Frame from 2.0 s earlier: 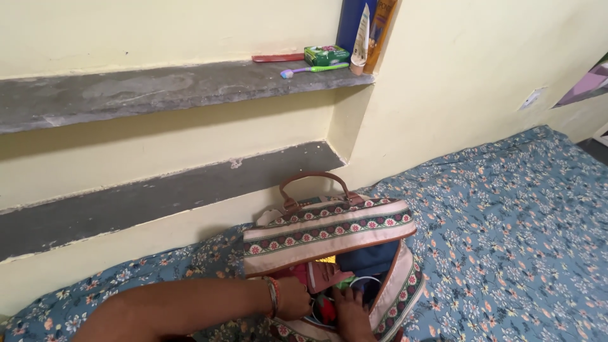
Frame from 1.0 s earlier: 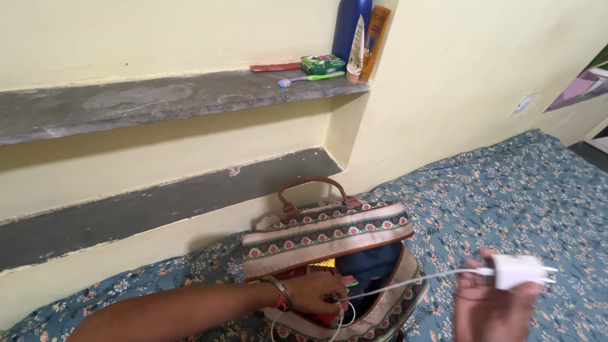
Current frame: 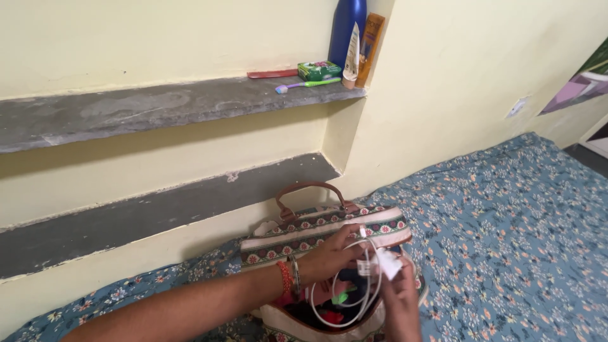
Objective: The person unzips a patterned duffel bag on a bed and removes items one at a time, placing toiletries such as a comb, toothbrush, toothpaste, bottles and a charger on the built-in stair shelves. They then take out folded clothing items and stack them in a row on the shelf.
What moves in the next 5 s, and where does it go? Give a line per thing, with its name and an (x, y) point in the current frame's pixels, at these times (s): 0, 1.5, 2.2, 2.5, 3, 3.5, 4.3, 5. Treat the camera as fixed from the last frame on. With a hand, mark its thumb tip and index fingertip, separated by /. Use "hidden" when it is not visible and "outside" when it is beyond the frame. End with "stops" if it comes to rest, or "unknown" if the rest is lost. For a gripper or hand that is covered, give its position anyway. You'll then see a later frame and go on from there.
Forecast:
white charger with cable: (378, 266) (325, 187) (266, 109) outside outside hidden hidden outside
left hand: (365, 245)/(365, 232) (344, 186)/(347, 186) (278, 121)/(282, 119) (116, 16)/outside outside outside outside outside
right hand: (383, 270)/(387, 257) (301, 234)/(354, 182) (283, 134)/(280, 116) outside outside outside unknown

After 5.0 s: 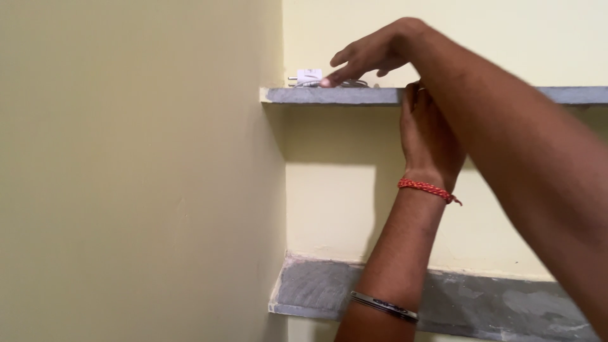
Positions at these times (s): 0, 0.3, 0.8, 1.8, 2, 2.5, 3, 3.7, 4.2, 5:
white charger with cable: (312, 79) (340, 59) stops
left hand: (455, 104)/(450, 94) (467, 90)/(478, 68) (584, 96)/(604, 48) outside outside outside outside outside outside outside
right hand: (323, 81)/(335, 66) (433, 37)/(428, 20) outside unknown

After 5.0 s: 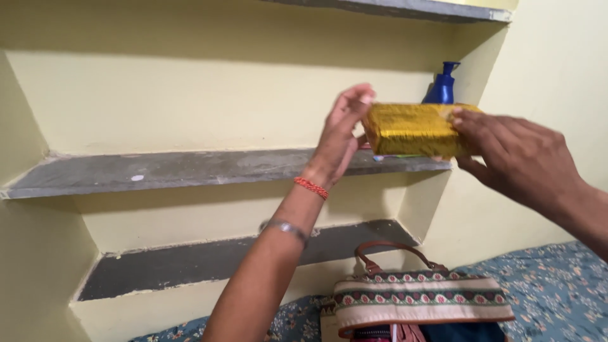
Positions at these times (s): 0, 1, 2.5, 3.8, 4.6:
gold foil-wrapped box: (418, 129) outside outside (365, 297) (356, 321)
left hand: (368, 103)/(371, 90) outside outside (348, 300)/(329, 273) (337, 328)/(320, 290)
right hand: (460, 162)/(459, 122) outside outside outside outside

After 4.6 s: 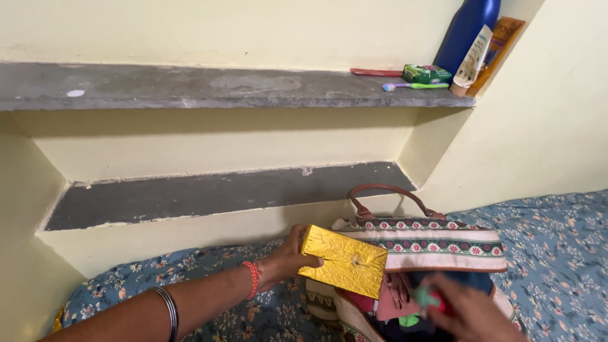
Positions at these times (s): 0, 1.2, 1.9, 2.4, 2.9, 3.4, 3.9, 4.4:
gold foil-wrapped box: (344, 261) (333, 261) (328, 251) (330, 237) (320, 257) (326, 265) (326, 274) (323, 274)
red artificial rose: (431, 300) (367, 256) (359, 248) (369, 221) (347, 205) (363, 224) (355, 240) (351, 235)
left hand: (323, 265)/(306, 227) (317, 263)/(304, 232) (319, 255)/(307, 229) (314, 239)/(309, 210) (327, 233)/(325, 210) (333, 251)/(330, 250) (339, 262)/(330, 256) (340, 257)/(333, 253)
right hand: (426, 313)/(423, 284) (362, 271)/(358, 250) (348, 249)/(360, 232) (348, 229)/(372, 210) (337, 226)/(342, 207) (356, 236)/(361, 220) (347, 262)/(351, 262) (346, 273)/(358, 261)

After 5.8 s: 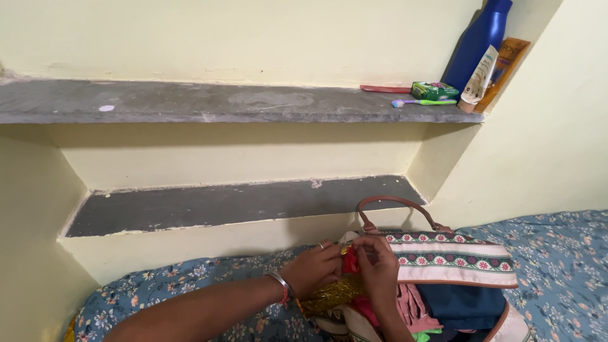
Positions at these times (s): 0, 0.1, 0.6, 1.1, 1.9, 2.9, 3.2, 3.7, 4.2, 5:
gold foil-wrapped box: (333, 289) (330, 290) (314, 293) (309, 300) (316, 313) (322, 313) (323, 315) (319, 317) (330, 284) outside
red artificial rose: (351, 259) (351, 259) (327, 261) (322, 268) (323, 272) (332, 286) (335, 284) (337, 285) (334, 241) outside
left hand: (337, 280)/(335, 273) (334, 280)/(332, 273) (318, 278)/(313, 273) (318, 278)/(309, 276) (318, 293)/(321, 265) (324, 301)/(321, 269) (327, 303)/(322, 272) (326, 297)/(325, 270) (318, 255)/(325, 238) outside
right hand: (359, 248)/(357, 242) (359, 248)/(357, 242) (337, 252)/(329, 246) (316, 274)/(316, 255) (318, 282)/(315, 257) (334, 302)/(339, 265) (334, 301)/(340, 268) (335, 302)/(340, 271) (357, 267)/(364, 238) (309, 21)/outside

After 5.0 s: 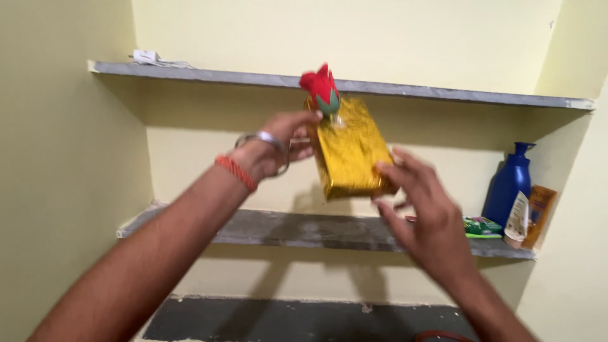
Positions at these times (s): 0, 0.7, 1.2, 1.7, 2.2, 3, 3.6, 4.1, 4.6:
gold foil-wrapped box: (351, 149) (305, 70) (276, 76) (271, 77) (287, 67) hidden hidden hidden hidden
red artificial rose: (322, 90) (278, 32) (254, 48) (262, 56) (261, 45) hidden hidden hidden hidden
left hand: (318, 116)/(320, 122) (280, 48)/(280, 63) (250, 55)/(252, 66) (256, 57)/(250, 74) (293, 56)/(286, 56) outside outside outside outside
right hand: (374, 206)/(381, 163) (320, 84)/(320, 61) (285, 84)/(290, 68) (281, 83)/(286, 69) (310, 92)/(311, 75) outside outside outside outside

